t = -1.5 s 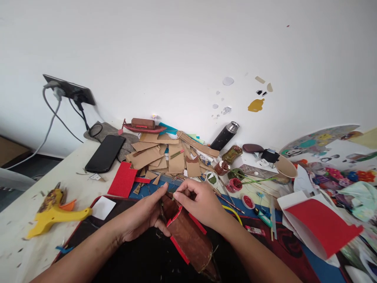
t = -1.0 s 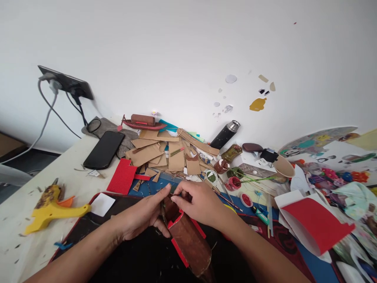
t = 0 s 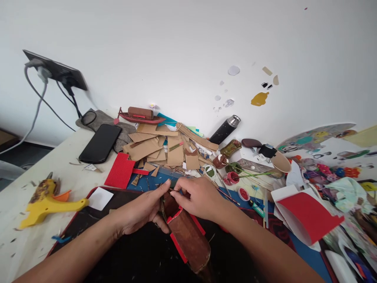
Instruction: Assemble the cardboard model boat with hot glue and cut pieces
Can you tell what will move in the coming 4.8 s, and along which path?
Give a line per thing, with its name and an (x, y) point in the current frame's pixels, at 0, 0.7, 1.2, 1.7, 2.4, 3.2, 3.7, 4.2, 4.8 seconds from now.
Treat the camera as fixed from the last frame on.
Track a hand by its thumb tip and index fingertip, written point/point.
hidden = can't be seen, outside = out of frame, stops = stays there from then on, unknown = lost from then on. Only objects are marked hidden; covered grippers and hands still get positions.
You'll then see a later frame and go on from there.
brown cardboard model boat with red trim and green-edged hull: (187, 236) (188, 238) (187, 242) (186, 246) (183, 247) (179, 251) (180, 251) (179, 253) (176, 251)
left hand: (174, 181)/(187, 199) (176, 183)/(183, 209) (178, 186)/(181, 211) (177, 186)/(181, 212) (174, 185)/(174, 209) (178, 186)/(176, 213) (179, 187)/(170, 212) (182, 191)/(181, 219) (181, 188)/(178, 218)
right hand: (173, 193)/(176, 194) (174, 194)/(180, 196) (174, 196)/(179, 199) (173, 199)/(180, 201) (172, 201)/(178, 202) (173, 201)/(178, 204) (168, 207)/(178, 208) (171, 206)/(177, 204) (172, 202)/(173, 202)

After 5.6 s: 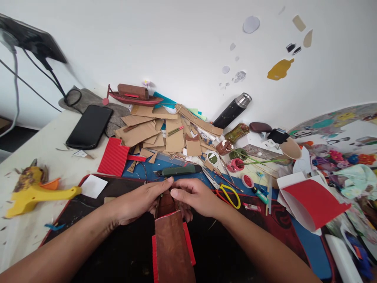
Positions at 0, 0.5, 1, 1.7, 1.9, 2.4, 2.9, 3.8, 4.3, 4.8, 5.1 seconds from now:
brown cardboard model boat with red trim and green-edged hull: (172, 243) (173, 241) (178, 237) (185, 224) (183, 224) (182, 224) (181, 229) (178, 238) (181, 240) (179, 240) (180, 229)
left hand: (180, 179)/(185, 210) (182, 180)/(184, 210) (179, 177)/(177, 200) (175, 171)/(175, 190) (175, 171)/(174, 189) (176, 172)/(173, 190) (181, 176)/(170, 195) (178, 184)/(174, 197) (181, 181)/(174, 195) (179, 176)/(177, 187) (172, 169)/(177, 183)
right hand: (169, 190)/(168, 198) (169, 191)/(168, 198) (166, 191)/(165, 196) (172, 184)/(177, 186) (173, 185)/(176, 191) (173, 187)/(175, 187) (175, 189)/(175, 190) (175, 193)/(180, 195) (174, 192)/(179, 194) (171, 189)/(176, 190) (176, 179)/(179, 182)

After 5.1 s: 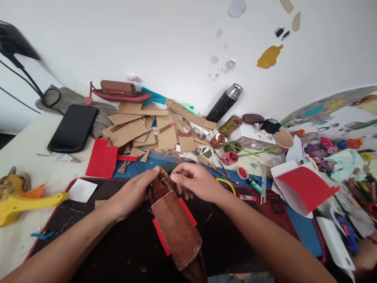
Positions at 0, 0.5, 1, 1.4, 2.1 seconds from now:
brown cardboard model boat with red trim and green-edged hull: (175, 226) (168, 231) (170, 231) (171, 230) (166, 168)
left hand: (164, 167)/(170, 180) (165, 164)/(178, 170) (163, 166)/(175, 167) (166, 165)/(177, 167) (134, 150)/(141, 152)
right hand: (168, 177)/(172, 179) (167, 178)/(171, 187) (164, 177)/(171, 188) (165, 176)/(171, 187) (181, 190)/(179, 193)

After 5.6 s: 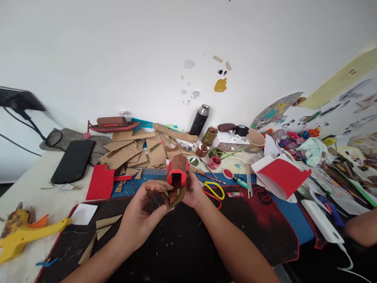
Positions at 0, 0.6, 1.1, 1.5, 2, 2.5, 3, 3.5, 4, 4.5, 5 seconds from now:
brown cardboard model boat with red trim and green-edged hull: (177, 178) (177, 177) (172, 174) (146, 165) (147, 165) (148, 165) (150, 167) (150, 166) (149, 166) (149, 167) (147, 164)
left hand: (170, 201)/(162, 194) (167, 200)/(165, 190) (156, 196)/(160, 186) (142, 188)/(147, 179) (144, 189)/(148, 181) (145, 190)/(149, 187) (148, 192)/(152, 188) (148, 192)/(151, 190) (147, 192)/(151, 190) (146, 192)/(151, 187) (140, 189)/(149, 182)
right hand: (186, 164)/(172, 172) (187, 163)/(173, 173) (185, 163)/(170, 180) (181, 167)/(166, 180) (175, 175)/(164, 182) (160, 182)/(162, 187) (154, 180)/(162, 187) (156, 180)/(162, 187) (154, 181)/(161, 187) (156, 181)/(162, 188) (159, 181)/(164, 189)

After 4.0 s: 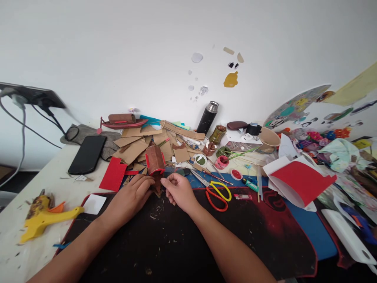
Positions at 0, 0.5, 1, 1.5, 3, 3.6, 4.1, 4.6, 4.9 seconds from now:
thin green stick with red tip: (163, 142) (163, 142) (163, 142) (163, 142) hidden (162, 148) (147, 179) (153, 180) (155, 180)
thin green stick with red tip: (164, 144) (164, 144) (164, 144) (164, 144) hidden (164, 160) (150, 181) (154, 183) (157, 181)
left hand: (152, 188)/(156, 186) (151, 188)/(156, 184) (146, 184)/(154, 178) (142, 185)/(155, 175) (136, 181)/(145, 177) (131, 178)/(137, 169) (147, 179)/(145, 177) (147, 180)/(140, 184) (149, 182)/(141, 184)
right hand: (159, 178)/(166, 184) (161, 177)/(167, 185) (164, 178)/(168, 186) (161, 179)/(166, 188) (171, 143)/(171, 143) (165, 157)/(170, 159) (160, 187)/(160, 186) (165, 182)/(166, 180) (167, 182)/(168, 182)

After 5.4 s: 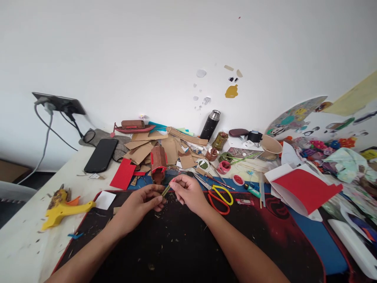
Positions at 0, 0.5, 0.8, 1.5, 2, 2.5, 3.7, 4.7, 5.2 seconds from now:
thin green stick with red tip: (166, 189) (148, 178) (160, 181) (154, 173) (155, 167) (153, 168) (145, 171) (153, 176) (154, 176)
thin green stick with red tip: (167, 191) (167, 201) (166, 208) (159, 190) (161, 176) stops
left hand: (168, 197)/(166, 193) (158, 187)/(153, 192) (164, 192)/(160, 195) (156, 184)/(152, 187) (155, 174)/(153, 175) (152, 174)/(151, 174) (140, 177)/(139, 176) (146, 182)/(146, 182) (146, 182)/(145, 182)
right hand: (169, 182)/(171, 186) (165, 186)/(171, 189) (158, 196)/(168, 195) (158, 198)/(164, 198) (167, 178)/(167, 180) (165, 181)/(164, 179) (166, 183)/(164, 182) stops

